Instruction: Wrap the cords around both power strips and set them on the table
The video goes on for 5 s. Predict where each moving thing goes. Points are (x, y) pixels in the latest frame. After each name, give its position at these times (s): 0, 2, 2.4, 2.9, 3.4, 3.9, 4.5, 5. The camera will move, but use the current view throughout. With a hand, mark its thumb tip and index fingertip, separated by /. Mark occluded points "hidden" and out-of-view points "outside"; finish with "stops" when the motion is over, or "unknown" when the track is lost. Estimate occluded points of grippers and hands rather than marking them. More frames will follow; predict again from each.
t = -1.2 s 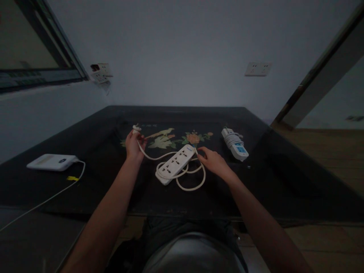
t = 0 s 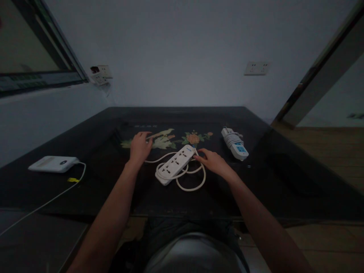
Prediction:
white power strip with cream cord and plug: (176, 165) (134, 160) (147, 155) (150, 157) (152, 162) (153, 166) (154, 171) (153, 175)
left hand: (152, 138)/(152, 134) (138, 158)/(140, 138) (147, 151)/(155, 144) (153, 151)/(156, 147) (154, 150)/(164, 151) (155, 159)/(166, 159) (160, 163)/(167, 161) (160, 167)/(164, 157)

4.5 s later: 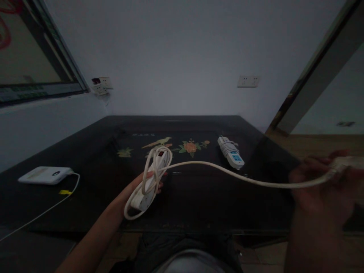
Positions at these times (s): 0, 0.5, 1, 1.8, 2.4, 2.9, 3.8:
white power strip with cream cord and plug: (150, 182) (149, 186) (159, 178) (167, 182) (172, 189) (183, 186) (180, 186)
left hand: (156, 173)/(163, 170) (156, 178)/(160, 167) (170, 178)/(164, 155) (169, 172)/(179, 171) (171, 181)/(171, 170) (177, 184)/(179, 171) (172, 179)/(174, 180)
right hand: (354, 155)/(340, 156) (300, 147)/(317, 143) unknown

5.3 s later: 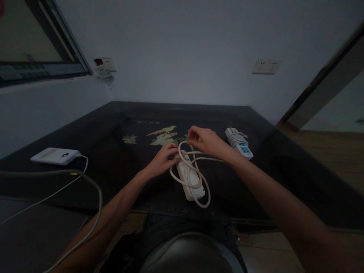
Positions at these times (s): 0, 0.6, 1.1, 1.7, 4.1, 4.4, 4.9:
left hand: (182, 159)/(184, 156) (161, 152)/(165, 151) (125, 141)/(127, 140) (88, 135)/(88, 131) unknown
right hand: (188, 145)/(185, 141) (188, 144)/(183, 145) (194, 142)/(187, 141) (200, 142)/(194, 141) (201, 161)/(196, 155) (203, 158)/(198, 152) (201, 157)/(196, 155)

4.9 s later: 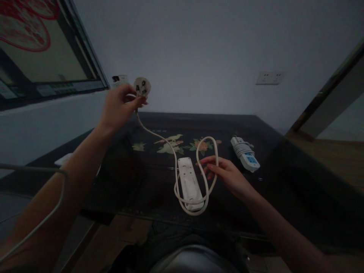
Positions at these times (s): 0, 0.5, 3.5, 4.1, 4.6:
left hand: (147, 99)/(142, 99) (161, 108)/(161, 104) (235, 161)/(230, 170) (217, 159)/(220, 166) (190, 162)/(190, 167)

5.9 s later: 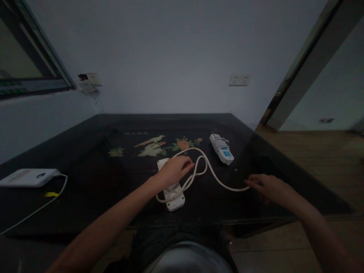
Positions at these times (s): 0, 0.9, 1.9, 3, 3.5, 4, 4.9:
white power strip with cream cord and plug: (171, 187) (171, 186) (164, 174) (164, 174) (169, 173) (165, 174) (162, 174)
left hand: (192, 165)/(192, 165) (159, 172)/(172, 161) (149, 170)/(150, 173) (150, 153)/(153, 152) (210, 157)/(202, 149) (175, 90)/(172, 98) (179, 85)/(180, 90)
right hand: (245, 181)/(247, 188) (197, 166)/(194, 159) (211, 138)/(209, 140) (210, 143)/(207, 143) (221, 138)/(215, 139) (223, 152)/(221, 149) (176, 138)/(171, 146)

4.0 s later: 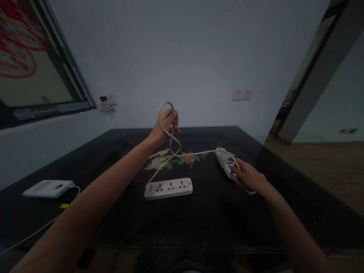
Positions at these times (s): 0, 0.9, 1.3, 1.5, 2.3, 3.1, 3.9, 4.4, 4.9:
white power strip with cream cord and plug: (169, 189) (166, 189) (169, 207) (179, 210) (179, 210) (181, 210) (182, 208) (179, 209) (165, 209)
left hand: (179, 110)/(176, 117) (182, 106)/(184, 110) (173, 114)/(173, 92) (168, 129)/(169, 125) (161, 138)/(168, 140) (169, 124)/(165, 137) (143, 88)/(144, 110) (126, 77)/(131, 104) (126, 81)/(129, 95)
right hand: (227, 167)/(226, 163) (179, 154)/(175, 161) (197, 146)/(191, 148) (201, 147)/(195, 149) (224, 142)/(217, 149) (217, 135)/(215, 141) (240, 161)/(241, 160) (202, 156)/(200, 156) unknown

